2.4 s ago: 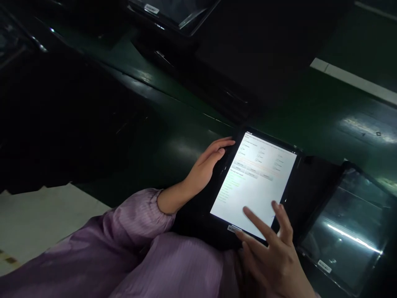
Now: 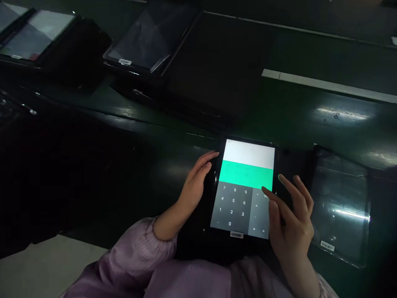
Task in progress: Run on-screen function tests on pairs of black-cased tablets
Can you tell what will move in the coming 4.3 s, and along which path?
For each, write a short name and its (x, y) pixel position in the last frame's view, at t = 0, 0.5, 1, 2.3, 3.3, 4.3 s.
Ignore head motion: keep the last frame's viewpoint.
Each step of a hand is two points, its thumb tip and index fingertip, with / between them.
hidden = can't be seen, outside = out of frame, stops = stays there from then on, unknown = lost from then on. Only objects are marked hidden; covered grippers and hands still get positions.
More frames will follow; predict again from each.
left hand: (209, 162)/(217, 155) (211, 163)/(218, 155) (219, 181)/(221, 152) (219, 179)/(222, 152) stops
right hand: (270, 200)/(262, 190) (268, 192)/(262, 180) (268, 196)/(260, 186) (268, 190)/(259, 180) (267, 182)/(261, 169) (279, 180)/(272, 169)

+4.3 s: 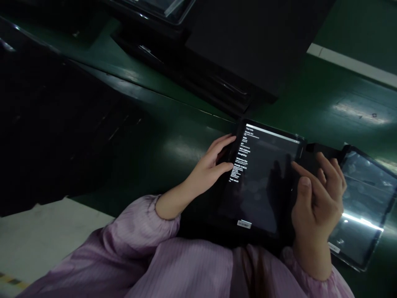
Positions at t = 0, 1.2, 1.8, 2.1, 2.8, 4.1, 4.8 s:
left hand: (233, 164)/(239, 139) (239, 166)/(238, 138) (237, 164)/(238, 138) (236, 164)/(238, 139) (229, 152)/(236, 139) (236, 165)/(236, 139) (240, 165)/(237, 139)
right hand: (302, 178)/(293, 165) (286, 170)/(285, 156) (296, 170)/(293, 153) (302, 184)/(291, 168) (276, 184)/(267, 178) (287, 184)/(276, 178) (284, 178)/(275, 169)

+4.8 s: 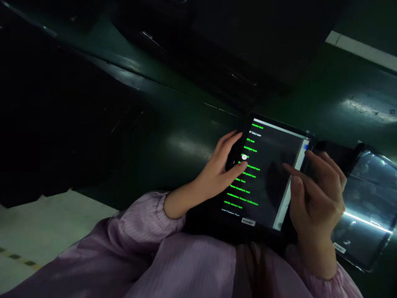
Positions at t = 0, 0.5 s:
left hand: (246, 162)/(244, 134) (240, 156)/(243, 135)

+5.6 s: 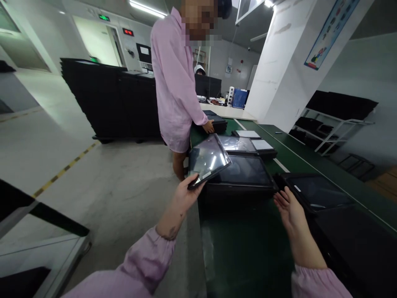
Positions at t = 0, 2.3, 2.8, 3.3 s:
black tablet with glossy dark screen: (208, 160) (343, 242) (390, 271) (390, 271)
left hand: (195, 176)/(199, 169) (319, 249)/(325, 237) (311, 280)/(307, 256) outside

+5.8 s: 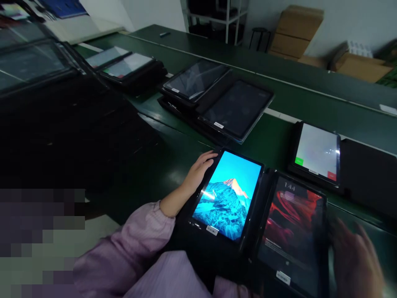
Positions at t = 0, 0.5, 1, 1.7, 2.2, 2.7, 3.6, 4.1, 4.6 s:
left hand: (213, 159)/(218, 155) (212, 161)/(218, 157) (204, 217)/(202, 181) (211, 202)/(202, 171) (207, 211)/(203, 177) (201, 209)/(204, 177) (198, 206)/(202, 175) (201, 204)/(203, 174) (200, 176)/(200, 166)

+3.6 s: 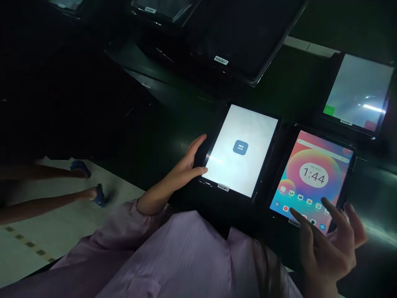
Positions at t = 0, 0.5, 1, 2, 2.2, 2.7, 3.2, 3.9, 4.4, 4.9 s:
left hand: (205, 167)/(206, 136) (208, 165)/(207, 134) (203, 135)/(202, 125) (206, 127)/(205, 120) (206, 126)/(205, 120) (204, 126)/(204, 120) (206, 126)/(204, 119) (207, 127)/(207, 121) (219, 137)/(220, 126) (220, 143)/(220, 129)
right hand: (299, 216)/(292, 216) (302, 216)/(294, 215) (341, 196)/(334, 193) (348, 193)/(339, 184) (317, 194)/(308, 190) (312, 190)/(303, 186) (348, 193)/(341, 184) (338, 188)/(329, 179) (275, 166)/(270, 155) (270, 163)/(265, 152)

